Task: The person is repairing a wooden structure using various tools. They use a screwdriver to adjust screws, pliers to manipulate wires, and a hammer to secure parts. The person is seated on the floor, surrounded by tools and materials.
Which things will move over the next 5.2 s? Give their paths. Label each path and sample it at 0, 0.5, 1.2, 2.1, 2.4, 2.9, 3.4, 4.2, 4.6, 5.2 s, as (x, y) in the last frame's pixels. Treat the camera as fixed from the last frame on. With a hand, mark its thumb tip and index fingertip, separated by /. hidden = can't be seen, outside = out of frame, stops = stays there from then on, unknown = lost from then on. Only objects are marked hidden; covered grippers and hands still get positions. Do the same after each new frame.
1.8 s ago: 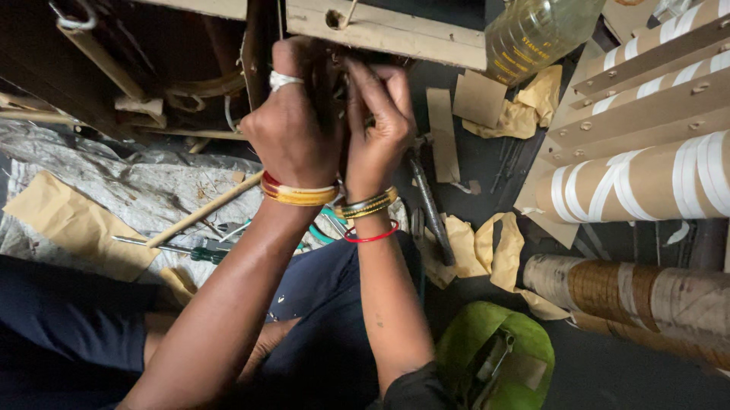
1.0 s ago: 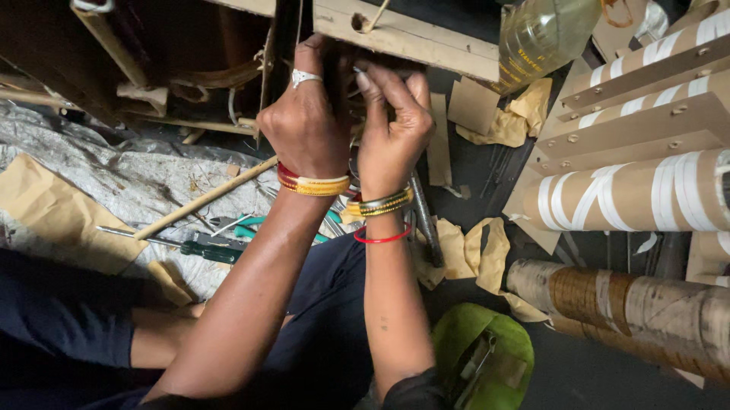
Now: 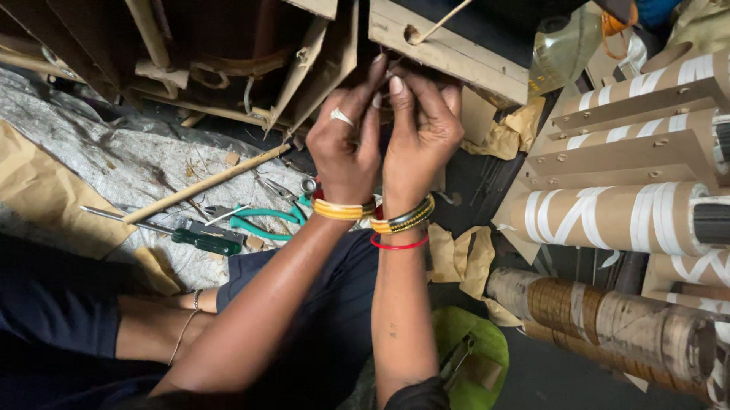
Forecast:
left hand: (376, 107)/(375, 74) (388, 90)/(388, 83) (393, 96)/(374, 94) (362, 96)/(361, 84) (368, 78)/(361, 89) (385, 99)/(374, 68) (387, 95)/(373, 83) (381, 80)/(374, 73) (387, 94)/(374, 75) (375, 76)/(371, 69)
right hand: (398, 85)/(399, 75) (398, 86)/(402, 76) (410, 89)/(432, 77) (397, 104)/(408, 85) (384, 89)/(393, 76) (408, 92)/(406, 74) (404, 110)/(421, 109) (405, 87)/(404, 78) (408, 94)/(429, 89) (398, 95)/(402, 75)

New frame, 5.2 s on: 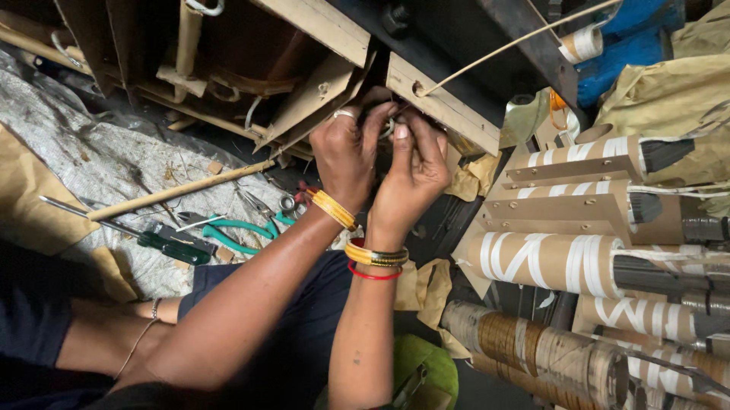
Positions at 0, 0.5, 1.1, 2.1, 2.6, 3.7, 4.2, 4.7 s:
left hand: (384, 110)/(381, 103) (392, 129)/(391, 105) (378, 117)/(375, 116) (391, 127)/(384, 112) (377, 116)/(376, 114) (371, 120)/(375, 106) (373, 108)/(365, 94) (379, 110)/(376, 98)
right hand: (403, 128)/(407, 112) (411, 117)/(425, 114) (407, 132)/(413, 121) (411, 126)/(428, 130) (403, 133)/(412, 117) (400, 113)/(429, 99) (381, 109)/(370, 99) (409, 128)/(409, 116)

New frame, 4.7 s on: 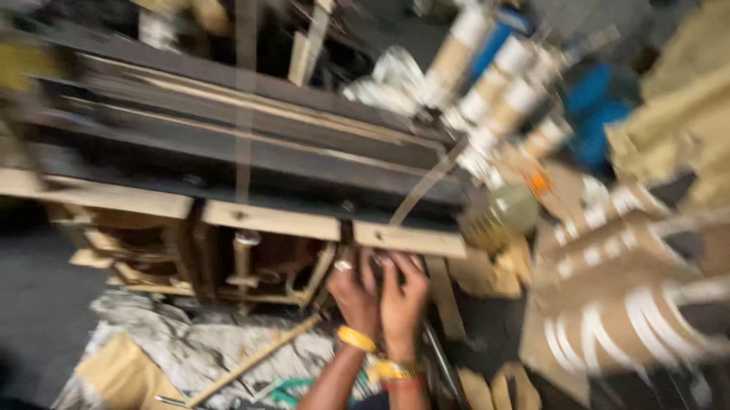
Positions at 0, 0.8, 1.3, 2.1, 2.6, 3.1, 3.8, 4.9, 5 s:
teal-handled wire cutters: (281, 392) (281, 392) (281, 392) (281, 392) hidden hidden (406, 312) (387, 369) (364, 396)
left hand: (365, 257)/(362, 250) (375, 262)/(367, 251) (374, 263)/(371, 255) (369, 256)/(367, 252) (369, 263)/(365, 252) (375, 262)/(370, 257) (376, 260)/(369, 274) (373, 255)/(368, 243) (374, 255)/(366, 240)
right hand: (388, 262)/(386, 254) (389, 266)/(386, 255) (388, 263)/(400, 256) (390, 266)/(388, 257) (382, 258)/(386, 253) (338, 351)/(347, 333) (397, 331)/(401, 321) (382, 322)/(377, 316) (358, 344)/(352, 338)

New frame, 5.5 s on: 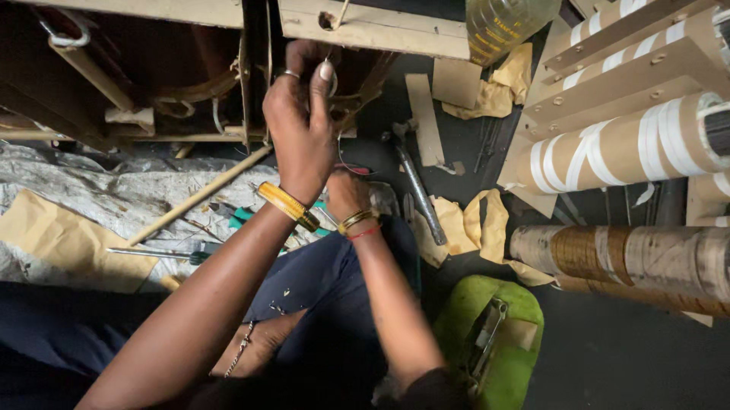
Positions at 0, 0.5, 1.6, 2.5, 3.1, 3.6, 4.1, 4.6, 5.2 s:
teal-handled wire cutters: (238, 214) (238, 214) (238, 214) (238, 214) (238, 214) (238, 214) (238, 214) (268, 226) (272, 202)
teal-handled long-nose pliers: (318, 211) (323, 205) (353, 119) (338, 234) (243, 208) stops
thin bare lead wire: (341, 154) (341, 154) (341, 154) (341, 154) (326, 153) (325, 155) (325, 157) (304, 150) (290, 150)
left hand: (327, 71)/(313, 72) (330, 80)/(311, 48) (327, 83)/(312, 49) (287, 221)/(294, 182) (160, 245)/(168, 232) (115, 241)/(125, 232) (286, 221)/(290, 215) (258, 191)/(257, 189) (244, 188)/(240, 186)
right hand: (312, 199)/(315, 181) (306, 208)/(307, 202) (368, 127)/(347, 156) (336, 228)/(327, 245) (310, 187)/(304, 191) (246, 253)/(238, 249) (238, 251)/(249, 221) (271, 213)/(268, 212) (259, 218)/(259, 217)

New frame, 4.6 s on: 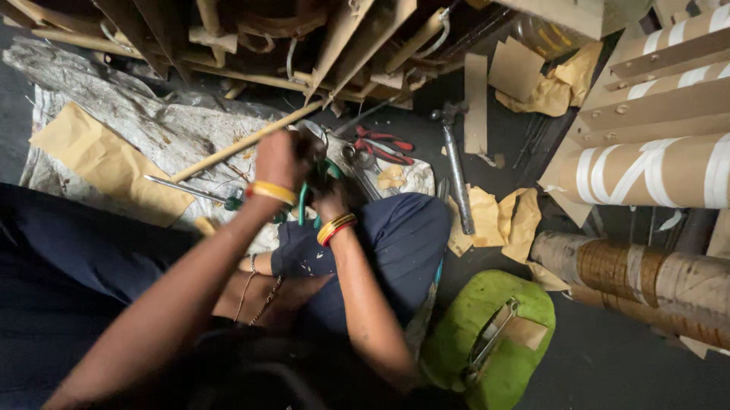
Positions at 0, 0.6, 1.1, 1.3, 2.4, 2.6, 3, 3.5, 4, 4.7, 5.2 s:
teal-handled wire cutters: (306, 189) (320, 163) (323, 164) (325, 160) (302, 167) stops
short white insulating sleeve: hidden hidden (275, 171) (275, 171) (387, 208) (394, 213) (395, 213) (383, 215) (380, 213) (377, 192) hidden
thin bare lead wire: (365, 116) (353, 112) (380, 124) (380, 124) (403, 106) (414, 102) (412, 107) (407, 104) (406, 105) (406, 107) (396, 108)
left hand: (312, 149)/(311, 147) (305, 142)/(300, 140) (213, 116)/(213, 116) (212, 141)/(211, 143) (394, 108)/(385, 113) (408, 109)/(411, 115) (406, 111)/(411, 119) (403, 107)/(409, 115) (402, 108)/(407, 118) (401, 116)/(401, 121) (391, 114)/(394, 115)
right hand: (311, 176)/(307, 175) (305, 177)/(304, 176) (306, 170)/(305, 172) (307, 172)/(313, 168) (395, 202)/(401, 190) (402, 203)/(407, 193) (397, 198)/(400, 193) (381, 198)/(387, 189) (378, 196)/(383, 186) (388, 173)/(398, 166) (391, 134)/(403, 128)

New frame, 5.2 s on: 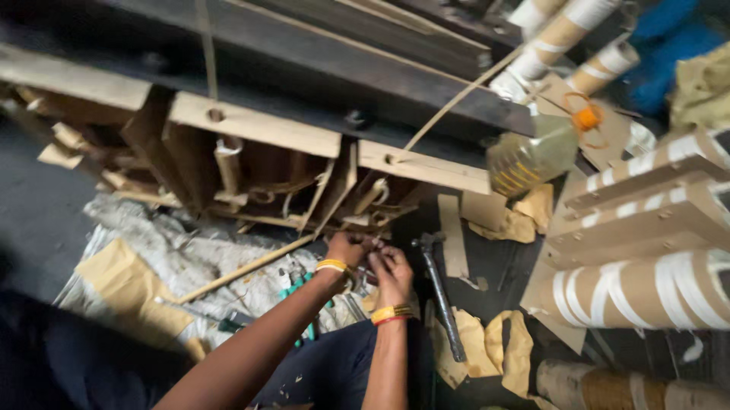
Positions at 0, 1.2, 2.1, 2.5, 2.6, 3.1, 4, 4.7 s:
thin bare lead wire: (376, 236) hidden (352, 265) (342, 264) (342, 258) (335, 243) (352, 262) (355, 265)
left hand: (372, 241)/(375, 241) (376, 244)/(373, 245) (351, 270)/(358, 270) (337, 265)/(342, 267) (330, 263)/(335, 263) (319, 251)/(317, 252) (145, 233)/(148, 224) (121, 201)/(121, 192)
right hand: (372, 257)/(382, 251) (371, 274)/(372, 262) (367, 252)/(364, 250) (366, 249)/(368, 244) (368, 247)/(372, 240) (356, 241)/(357, 237) (355, 234)/(354, 238) (362, 233)/(358, 235)

